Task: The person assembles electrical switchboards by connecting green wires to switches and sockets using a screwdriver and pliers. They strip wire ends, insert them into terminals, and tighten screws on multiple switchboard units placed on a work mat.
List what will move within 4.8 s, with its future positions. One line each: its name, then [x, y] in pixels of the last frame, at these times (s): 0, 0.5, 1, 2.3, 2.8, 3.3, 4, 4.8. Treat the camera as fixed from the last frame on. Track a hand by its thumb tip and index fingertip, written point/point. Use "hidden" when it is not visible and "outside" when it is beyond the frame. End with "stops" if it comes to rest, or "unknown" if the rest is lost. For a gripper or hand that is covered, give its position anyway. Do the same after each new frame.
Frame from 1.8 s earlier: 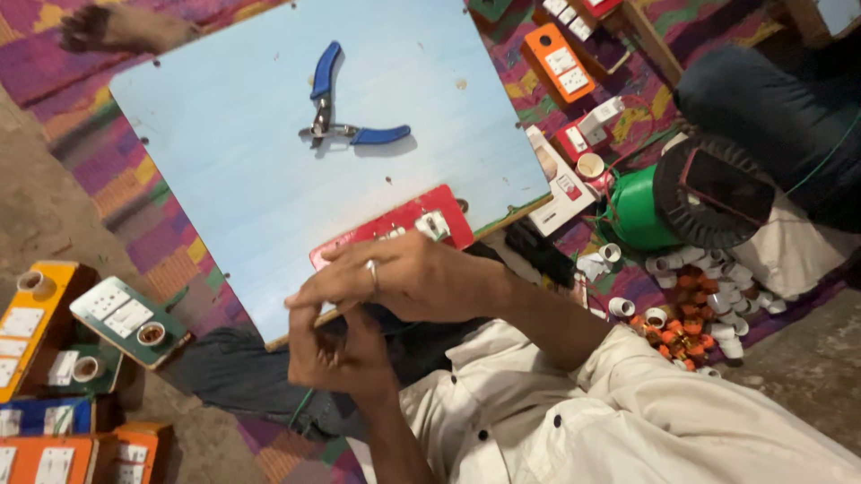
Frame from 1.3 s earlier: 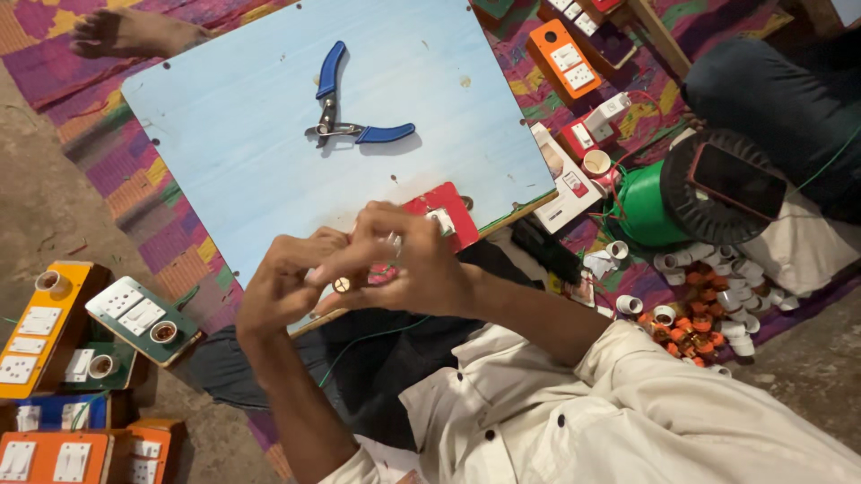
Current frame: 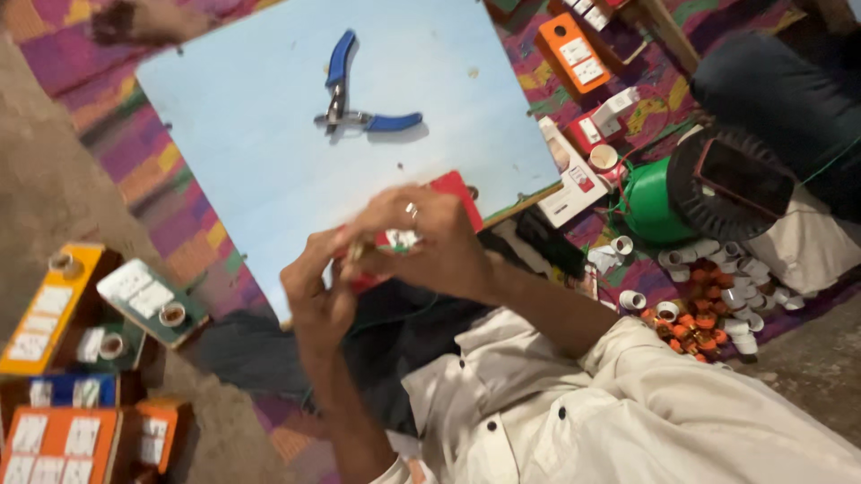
blue-handled wire stripper pliers: [342, 113] [342, 113] [342, 113] hidden [470, 266] [496, 289] [475, 267] [490, 276]
yellow-handled screwdriver: [355, 255] [440, 316] [427, 327] [360, 205] stops
green wire: [416, 286] [428, 267] [412, 291] [341, 159] [367, 150] [387, 162] [431, 252] [423, 273]
long green wire piece: hidden hidden hidden [336, 357] [342, 357] [423, 350] [360, 331] [360, 331]
left hand: [353, 251]/[349, 234] [320, 352]/[327, 346] [351, 326]/[364, 323] [407, 252]/[388, 232] [438, 258]/[429, 251] [407, 245]/[417, 219] [426, 266]/[425, 251] [447, 274]/[416, 311]
right hand: [355, 265]/[353, 238] [418, 338]/[427, 309] [418, 349]/[425, 343] unknown

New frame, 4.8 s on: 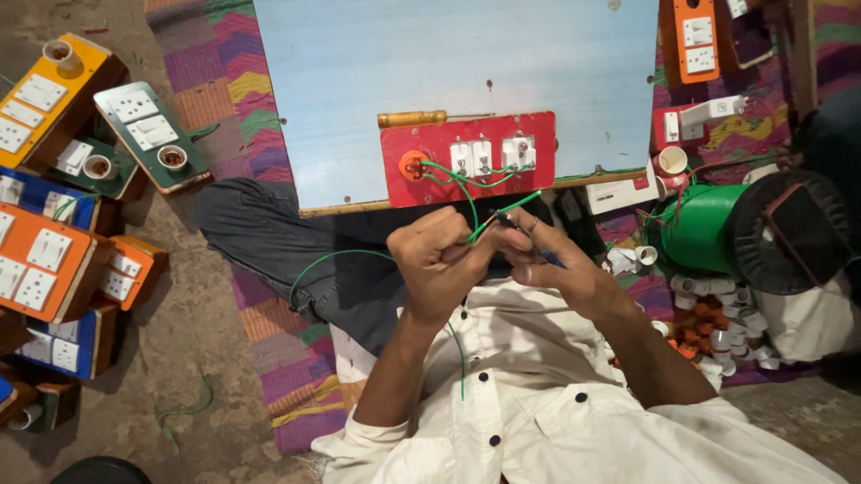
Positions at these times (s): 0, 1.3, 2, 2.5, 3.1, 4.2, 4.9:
blue-handled wire stripper pliers: [527, 242] [473, 13] stops
green wire: [474, 215] [480, 193] [481, 190] [492, 191] [469, 212] [475, 217] [451, 226]
left hand: [498, 225]/[452, 252] [479, 212]/[484, 208] [473, 211]/[472, 216] [478, 212]/[472, 226] [526, 248]/[502, 254] [534, 257]/[546, 250] [540, 238]/[542, 224]
right hand: [523, 277]/[499, 219] [546, 181]/[551, 164] [511, 207]/[554, 191] [778, 421]/[845, 427] [520, 213]/[529, 205] [559, 235]/[578, 216] [599, 191]/[619, 202]

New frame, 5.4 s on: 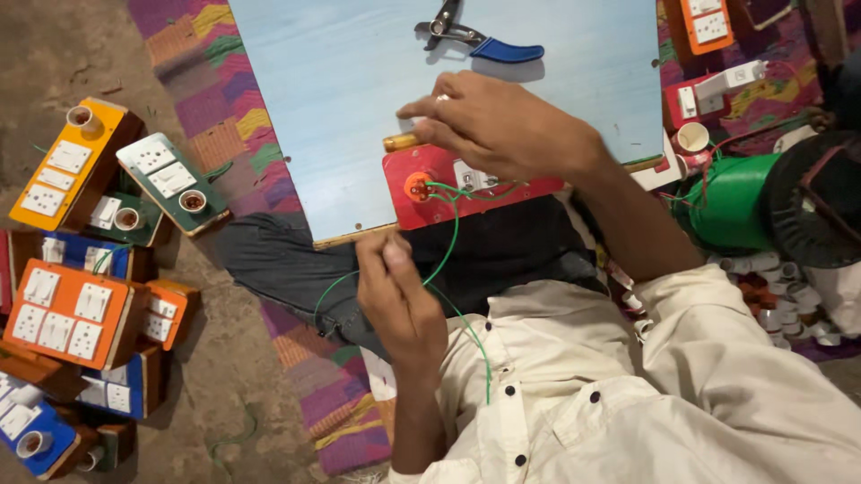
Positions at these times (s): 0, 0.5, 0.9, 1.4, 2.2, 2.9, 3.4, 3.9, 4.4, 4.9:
yellow-handled screwdriver: [417, 138] [573, 155] [546, 156] [529, 185] [548, 174] [551, 170] [527, 179] [510, 171] [536, 190] [516, 193]
green wire: [448, 253] [488, 217] hidden hidden [493, 196] [492, 210] [491, 221] hidden hidden hidden
left hand: [405, 243]/[407, 242] [509, 182]/[477, 168] [505, 171]/[474, 193] [500, 173]/[482, 191] [508, 174]/[485, 181] [510, 174]/[489, 183] [512, 180]/[476, 167] [486, 178]/[465, 173] [485, 178]/[468, 179] [485, 177]/[468, 196]
right hand: [424, 134]/[413, 115] [561, 169]/[591, 128] [554, 171]/[563, 129] [528, 235]/[542, 193] [528, 196]/[576, 157] [568, 202]/[586, 157] [582, 188]/[577, 158] [560, 184]/[552, 162] [596, 208]/[594, 178] [517, 234]/[540, 192]

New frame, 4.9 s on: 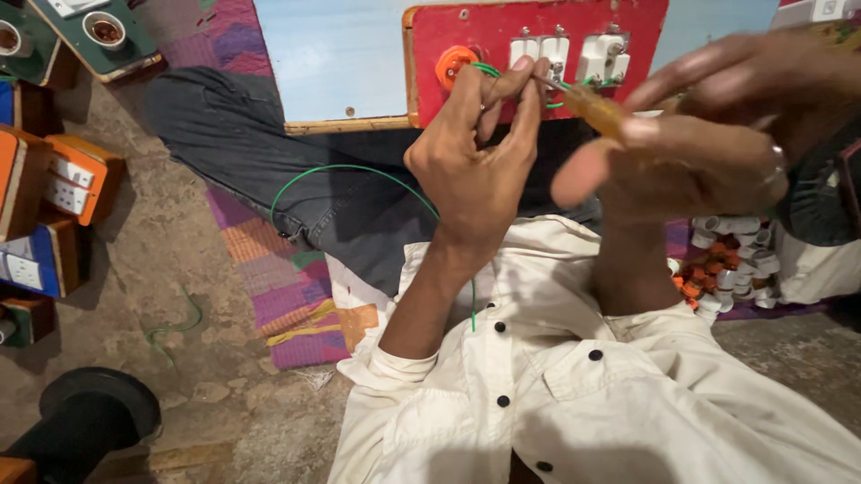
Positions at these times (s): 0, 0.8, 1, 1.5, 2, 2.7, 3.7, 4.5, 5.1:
yellow-handled screwdriver: [592, 108] [574, 97] [588, 95] [655, 81] [710, 69] [661, 78] [589, 91] [586, 86] [600, 89]
green wire: hidden hidden hidden [493, 77] [500, 130] [503, 131] [504, 128] [458, 91] [458, 88]
left hand: [533, 75]/[504, 98] [535, 73]/[509, 50] [541, 75]/[515, 48] [507, 123]/[499, 106] [468, 74]/[460, 59] [470, 82]/[463, 67] [470, 104]/[467, 60] [502, 88]/[487, 70] [510, 76]/[504, 60]
right hand: [577, 166]/[638, 113] [620, 203]/[619, 144] [602, 173]/[618, 123] [546, 117]/[559, 88] [626, 51]/[655, 59] [592, 59]/[617, 66] [538, 78]/[551, 60] [548, 72]/[551, 59] [555, 81]/[575, 52]

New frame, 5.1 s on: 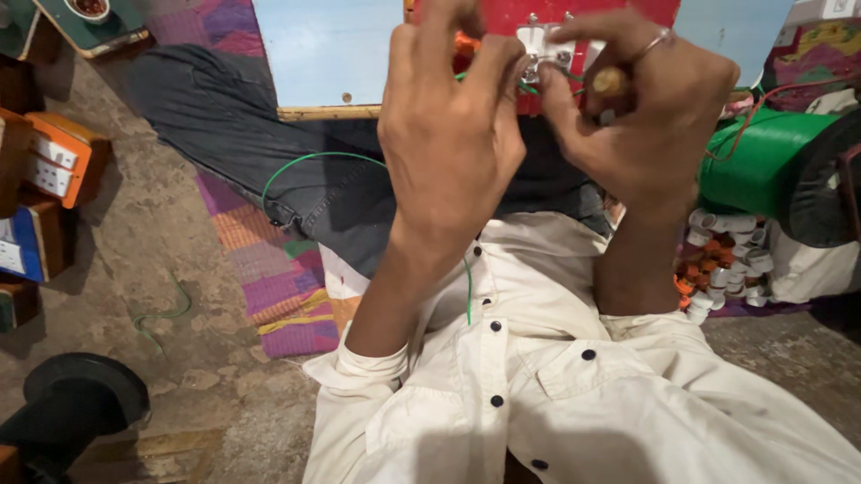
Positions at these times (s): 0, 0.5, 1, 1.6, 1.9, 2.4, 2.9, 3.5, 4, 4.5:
yellow-handled screwdriver: [605, 85] [637, 74] [602, 85] [579, 102] [579, 109] [656, 89] [637, 67] [610, 84] [641, 72] [641, 69]
green wire: [460, 78] hidden hidden hidden hidden [485, 71] [482, 70] [486, 71] [483, 178] [483, 178]
left hand: [515, 68]/[509, 51] [542, 72]/[532, 36] [535, 74]/[533, 46] [528, 78]/[529, 44] [525, 85]/[530, 42] [572, 86]/[551, 30] [560, 77]/[560, 54] [553, 83]/[558, 51] [447, 128]/[400, 97] [115, 144]/[18, 130]
right hand: [560, 75]/[582, 45] [710, 121]/[750, 71] [723, 108]/[663, 91] [614, 114]/[618, 85] [573, 116]/[623, 65] [623, 96]/[719, 43] [668, 87]/[733, 41] [623, 112]/[651, 74] [623, 95]/[723, 46] [638, 78]/[705, 47]

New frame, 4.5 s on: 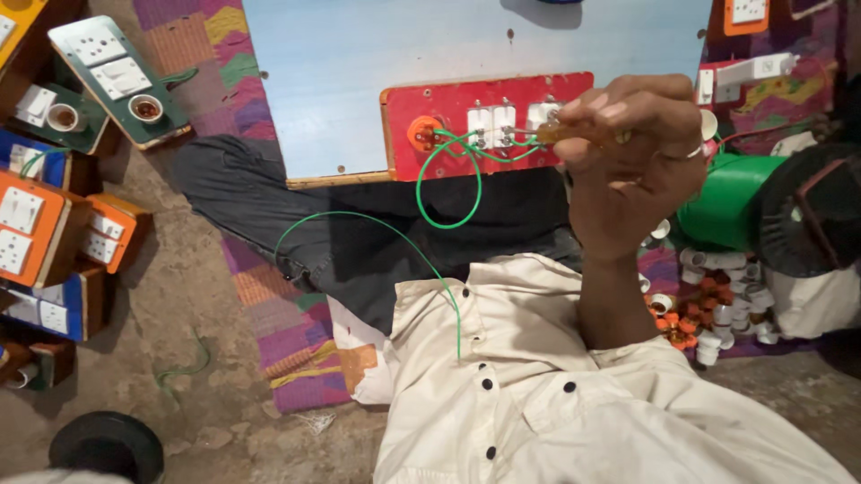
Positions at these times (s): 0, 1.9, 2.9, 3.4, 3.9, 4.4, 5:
yellow-handled screwdriver: [562, 133] [556, 138] [549, 149] [567, 140] [465, 64] stops
red switchboard panel with white switches: [490, 126] [490, 126] [487, 121] [488, 122] [487, 120] [400, 281] [465, 333]
green wire: [448, 226] [448, 226] [448, 226] [448, 226] [462, 163] [445, 314] [464, 366]
left hand: [161, 216]/[94, 209] [135, 237]/[67, 230] [508, 142]/[502, 116] [503, 161]/[471, 122] [419, 187]/[388, 170] [393, 310]/[448, 256] [456, 366]/[544, 357]
right hand: [563, 140]/[611, 113] [561, 147]/[609, 119] [565, 153]/[555, 141] [595, 153]/[618, 119] [431, 211]/[445, 137] [515, 353]/[554, 337] [652, 415]/[652, 403]

